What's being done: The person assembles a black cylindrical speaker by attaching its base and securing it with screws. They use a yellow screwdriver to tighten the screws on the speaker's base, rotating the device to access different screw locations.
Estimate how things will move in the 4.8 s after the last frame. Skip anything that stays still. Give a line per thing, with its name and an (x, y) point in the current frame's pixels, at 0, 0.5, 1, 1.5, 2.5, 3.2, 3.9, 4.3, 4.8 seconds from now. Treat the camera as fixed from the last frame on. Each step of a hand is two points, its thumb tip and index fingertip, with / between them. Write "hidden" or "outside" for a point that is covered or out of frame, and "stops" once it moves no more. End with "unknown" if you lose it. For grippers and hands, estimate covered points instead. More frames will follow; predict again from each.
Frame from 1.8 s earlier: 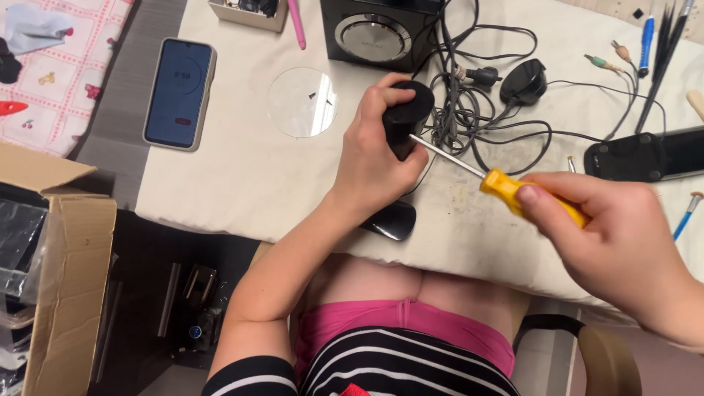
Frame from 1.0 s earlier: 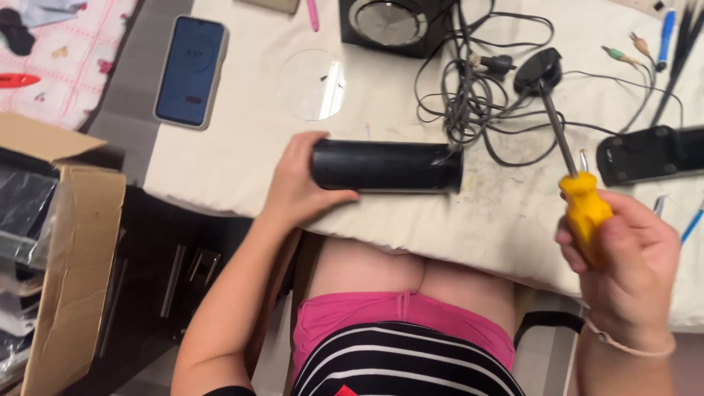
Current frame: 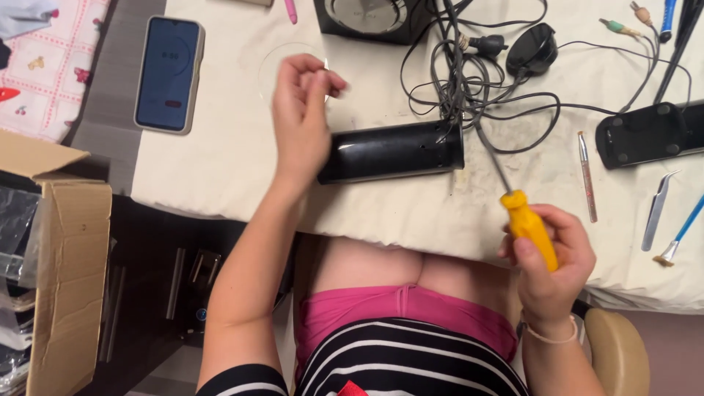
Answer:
yellow-handled screwdriver: (514, 200) (466, 222) (465, 223) (483, 224) (501, 211) (503, 182) (490, 181) (496, 169) (486, 171)
black cylindrical speaker with base: (393, 152) (393, 152) (393, 152) (393, 152) (414, 159) (407, 175) stops
small black screw: (370, 124) (408, 153) (411, 154) (437, 144) (451, 162) hidden hidden hidden hidden
left hand: (319, 77)/(323, 70) (399, 146)/(413, 144) (400, 151)/(415, 147) (404, 149)/(420, 131) (412, 196)/(396, 141) (442, 196)/(385, 154) (425, 184)/(387, 154) stops
right hand: (519, 236)/(529, 211) (471, 254)/(494, 229) (468, 255)/(496, 233) (485, 255)/(513, 235) (513, 230)/(523, 217) (531, 199)/(527, 188) (507, 213)/(521, 184) (494, 193)/(510, 166) (494, 196)/(521, 169)

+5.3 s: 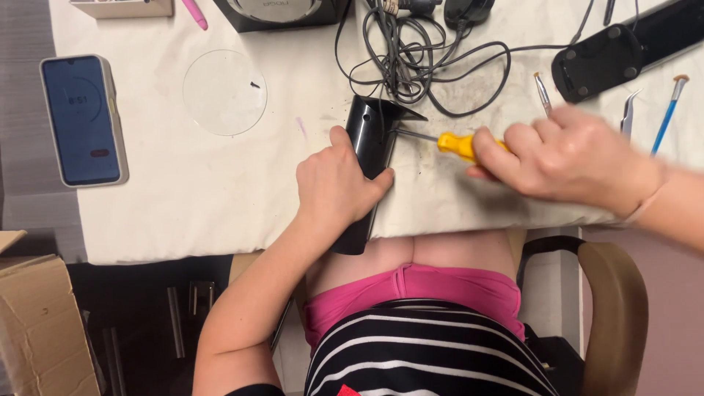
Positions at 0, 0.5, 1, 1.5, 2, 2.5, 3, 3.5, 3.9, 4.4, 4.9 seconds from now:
yellow-handled screwdriver: (451, 142) (447, 140) (442, 135) (460, 131) (481, 126) (489, 140) (471, 198) (470, 205) (465, 200) (492, 189) (481, 187)
black cylindrical speaker with base: (368, 168) (369, 166) (367, 166) (367, 164) (340, 192) (340, 192) (340, 192) (340, 192) (340, 192) (346, 185) (348, 189)
small black screw: (255, 85) (255, 85) (255, 85) (255, 85) (254, 90) (253, 95) (374, 166) (381, 179) (384, 162) (414, 137) (397, 137)
left hand: (388, 170)/(341, 153) (386, 170)/(341, 155) (386, 169)/(339, 155) (383, 164)/(334, 152) (261, 89)/(245, 93) (271, 80)/(272, 75) (371, 170)/(372, 152) (368, 177)/(384, 163) (372, 196)/(372, 117) (361, 113)/(343, 103) (294, 138)/(292, 120)
right hand: (469, 164)/(499, 146) (464, 162)/(493, 136) (458, 136)/(461, 125) (479, 117)/(492, 168) (513, 130)/(500, 129) (501, 169)/(504, 143) (490, 221)/(496, 194) (487, 224)/(490, 205) (484, 221)/(482, 194) (509, 210)/(511, 185) (496, 210)/(500, 184)

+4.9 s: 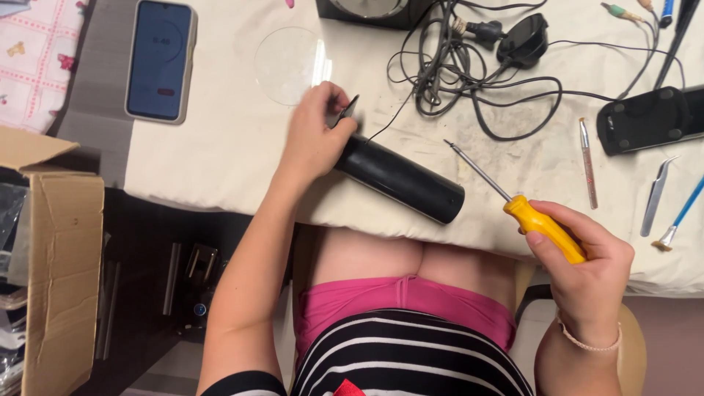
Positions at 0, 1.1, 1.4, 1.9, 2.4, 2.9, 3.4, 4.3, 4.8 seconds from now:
yellow-handled screwdriver: (517, 206) (423, 188) (400, 162) (420, 202) (429, 202) (431, 98) (427, 102) (444, 114) (444, 109)
black cylindrical speaker with base: (394, 176) (402, 129) (399, 129) (408, 111) (420, 124) (356, 115) (334, 136) (325, 143) (321, 144)
left hand: (350, 121)/(351, 105) (362, 136)/(360, 119) (362, 129)/(361, 125) (379, 155)/(368, 138) (397, 166)/(366, 89) (339, 135)/(304, 62) (308, 37)/(356, 48) (339, 47)/(356, 65) (334, 45)/(357, 70)
right hand: (527, 230)/(536, 207) (436, 203)/(431, 187) (450, 162)/(431, 167) (428, 218)/(420, 193) (451, 241)/(447, 197) (463, 130)/(483, 72) (457, 117)/(458, 92) (470, 130)/(470, 103) (491, 137)/(502, 106)

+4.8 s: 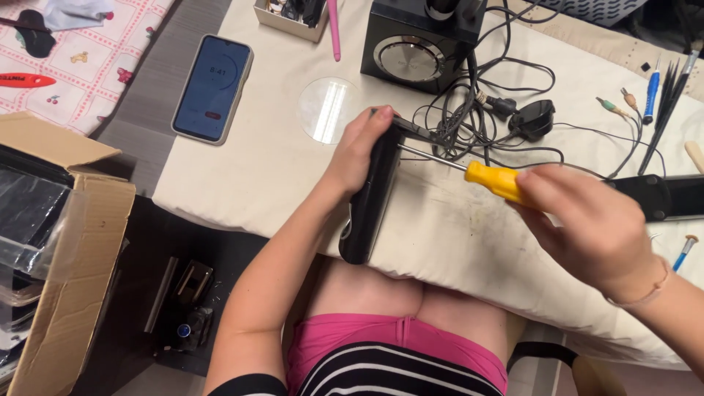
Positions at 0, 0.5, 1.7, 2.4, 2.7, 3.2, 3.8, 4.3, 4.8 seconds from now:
yellow-handled screwdriver: (476, 173) (477, 184) (482, 184) (467, 192) (465, 196) (465, 188) (475, 168) (472, 178) (468, 185)
left hand: (389, 107)/(400, 128) (388, 111)/(398, 130) (394, 117)/(409, 131) (393, 116)/(405, 126) (394, 121)/(405, 124) (396, 114)/(403, 117) (372, 100)/(400, 121) (377, 105)/(401, 122) (374, 98)/(398, 130)
right hand: (515, 202)/(528, 178) (511, 228)/(522, 187) (508, 196)/(508, 179) (481, 206)/(486, 217) (485, 235)/(506, 199) (492, 185)/(486, 206) (517, 164)/(515, 184) (518, 166)/(509, 203) (484, 211)/(505, 201)

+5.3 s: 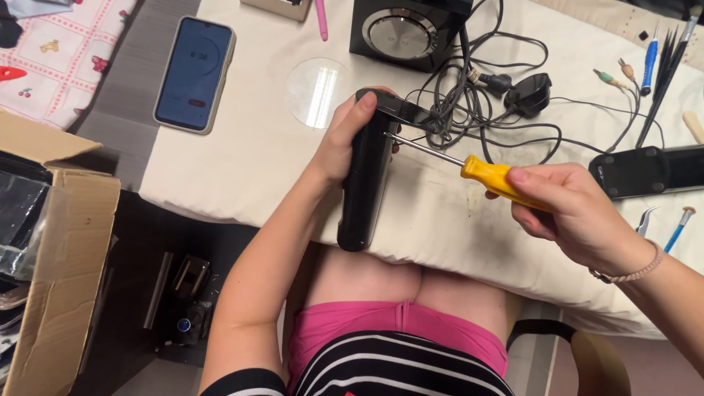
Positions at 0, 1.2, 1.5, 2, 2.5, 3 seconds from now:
yellow-handled screwdriver: (473, 167) (490, 196) (490, 196) (490, 196) (490, 196) (418, 143)
black cylindrical speaker with base: (367, 174) (529, 147) (618, 6) (559, 47) (531, 23) (531, 23)
black cylindrical speaker with base: (658, 172) (658, 172) (658, 172) (658, 172) (670, 176) (615, 248)
left hand: (372, 94)/(395, 103) (427, 148)/(423, 154) (449, 184)/(445, 156) (440, 180)/(438, 178) (430, 195)/(420, 185) (362, 151)/(359, 141)
right hand: (510, 172)/(496, 206) (601, 145)/(663, 131) outside/(666, 12) (617, 18)/(613, 33) (620, 180)/(659, 175) (611, 250)/outside

